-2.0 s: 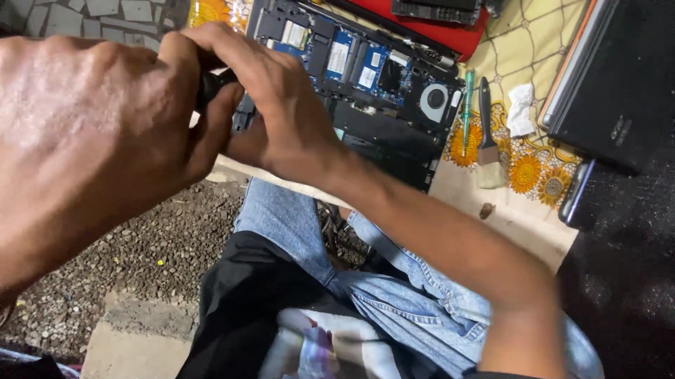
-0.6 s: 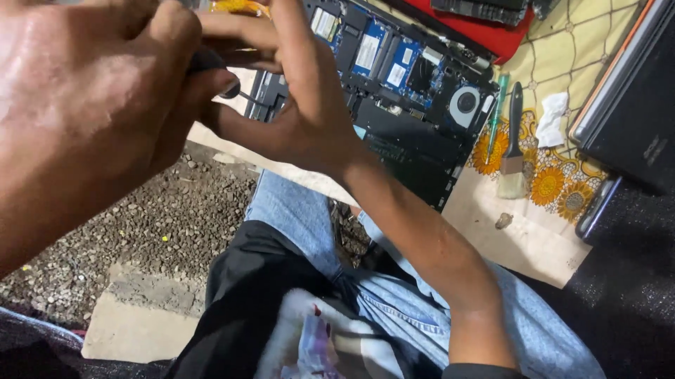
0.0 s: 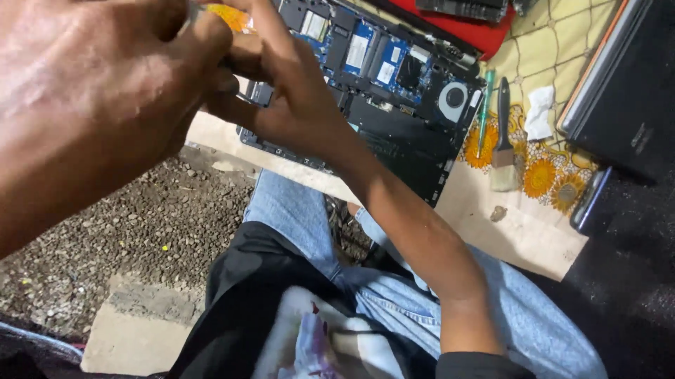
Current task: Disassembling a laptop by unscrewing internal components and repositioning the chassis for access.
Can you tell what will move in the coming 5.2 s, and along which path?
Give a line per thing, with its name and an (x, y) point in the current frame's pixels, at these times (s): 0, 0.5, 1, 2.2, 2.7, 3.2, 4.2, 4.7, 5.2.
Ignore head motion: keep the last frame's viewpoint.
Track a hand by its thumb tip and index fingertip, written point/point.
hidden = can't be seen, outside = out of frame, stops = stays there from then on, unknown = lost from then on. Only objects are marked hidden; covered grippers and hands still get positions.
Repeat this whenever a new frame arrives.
dark blue-handled screwdriver: (226, 84) (236, 74) hidden hidden (210, 53) (220, 65) (219, 75) (226, 81) (224, 67)
left hand: (209, 55)/(191, 52) (208, 29)/(204, 6) (259, 28)/(189, 42) unknown
right hand: (194, 102)/outside (210, 79)/(211, 27) (229, 59)/(236, 22) (221, 74)/(216, 14) (201, 71)/(222, 35) (213, 101)/outside (198, 97)/outside (212, 101)/outside (207, 95)/outside

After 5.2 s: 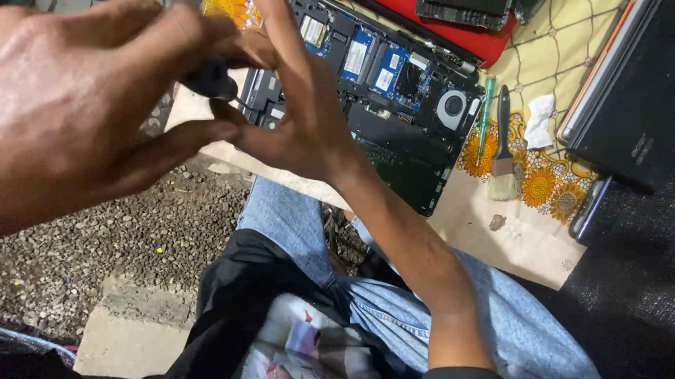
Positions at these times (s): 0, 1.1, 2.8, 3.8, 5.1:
dark blue-handled screwdriver: (219, 84) (205, 71) (186, 135) (199, 131) (207, 157)
left hand: (223, 119)/(208, 54) (237, 90)/(202, 36) (181, 134)/(147, 94) (205, 137)/(155, 108) (229, 172)/(169, 165)
right hand: (202, 114)/outside (216, 104)/(217, 40) (232, 86)/(223, 73) (233, 85)/(226, 76) (248, 88)/(225, 70)

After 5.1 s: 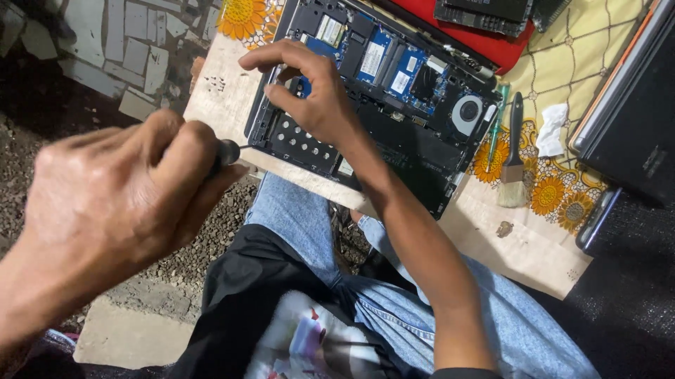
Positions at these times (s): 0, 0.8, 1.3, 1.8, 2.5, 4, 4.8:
dark blue-handled screwdriver: (226, 152) (229, 153) (221, 158) (205, 153) (156, 141) (241, 151) hidden
left hand: (247, 166)/(190, 158) (161, 168)/(216, 136) (231, 162)/(166, 151) (173, 155)/(178, 142) (150, 158)/(111, 153) (180, 172)/(181, 155) (247, 179)/(228, 176)
right hand: (266, 85)/(245, 66) (201, 180)/(180, 97) (200, 177)/(174, 114) (232, 188)/(234, 179) (256, 166)/(245, 153) (276, 152)/(247, 155) (274, 155)/(251, 158)

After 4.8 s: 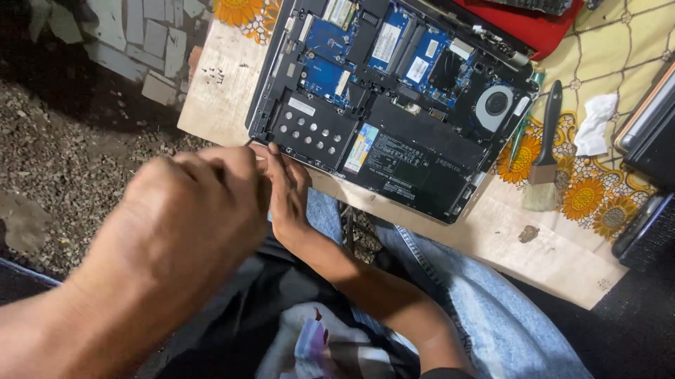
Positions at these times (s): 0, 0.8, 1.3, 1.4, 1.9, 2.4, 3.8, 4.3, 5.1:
dark blue-handled screwdriver: hidden (233, 169) (223, 161) (210, 161) (207, 173) (203, 191) (174, 161) (203, 156) (196, 155)
left hand: (227, 179)/(207, 176) (211, 183)/(188, 191) (174, 206)/(162, 224) (167, 197)/(143, 212) (164, 183)/(171, 188) (196, 214)/(173, 203) (155, 172)/(137, 200) (178, 172)/(148, 165) (143, 173)/(150, 149)
right hand: (271, 146)/(249, 148) (276, 146)/(245, 146) (274, 143)/(244, 144) (272, 142)/(244, 144) (245, 142)/(224, 142) (289, 156)/(262, 155) (241, 114)/(228, 84) (243, 113)/(233, 85) (261, 100)/(250, 96)

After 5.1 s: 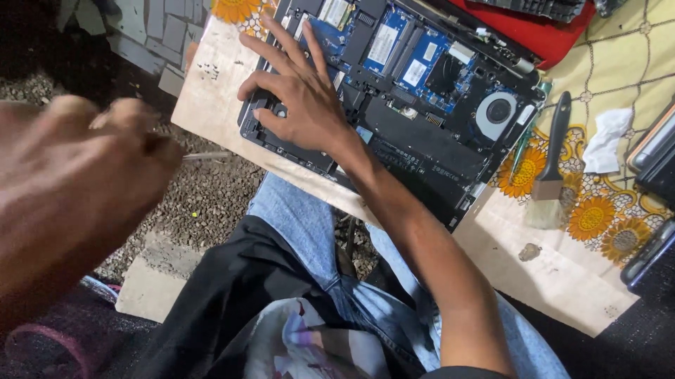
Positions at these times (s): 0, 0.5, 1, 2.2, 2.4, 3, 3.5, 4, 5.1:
dark blue-handled screwdriver: (188, 158) (165, 150) (170, 151) (201, 164) (163, 156) (225, 155) (198, 145) (206, 184) (143, 199)
left hand: (133, 174)/(142, 150) (126, 159)/(107, 167) (157, 157)/(123, 165) (167, 168)/(149, 189) (161, 167)/(127, 184) (217, 188)/(183, 171) (145, 160)/(162, 134) (236, 183)/(193, 163) (148, 220)/(124, 201)
right hand: (260, 106)/(248, 102) (250, 125)/(251, 104) (252, 122)/(252, 103) stops

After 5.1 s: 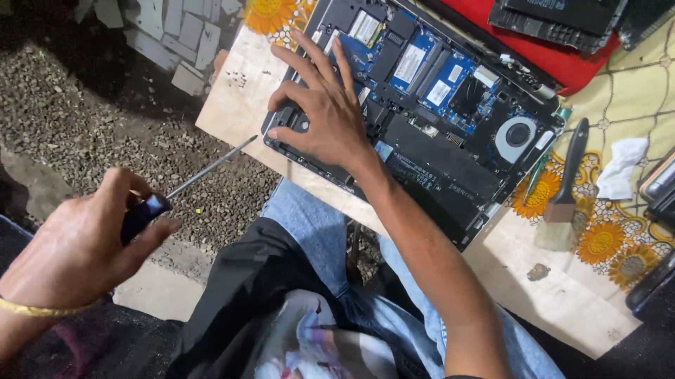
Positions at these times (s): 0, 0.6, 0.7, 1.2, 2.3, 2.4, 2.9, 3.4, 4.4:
dark blue-handled screwdriver: (161, 201) (167, 164) (172, 161) (183, 162) (245, 176) (250, 171) (221, 167) (185, 213) (181, 205)
left hand: (165, 222)/(143, 203) (151, 177)/(135, 162) (154, 171)/(138, 154) (156, 172)/(148, 153) (230, 180)/(207, 188) (244, 171)/(212, 191) (183, 172)/(171, 195) (184, 228)/(162, 242) (168, 226)/(177, 190)
right hand: (271, 127)/(278, 113) (272, 129)/(277, 113) (271, 127)/(278, 113) (272, 127)/(279, 114) (272, 129)/(278, 114) (272, 130)/(278, 114) (277, 126)/(279, 111) (274, 129)/(281, 111) (288, 105)/(279, 102)

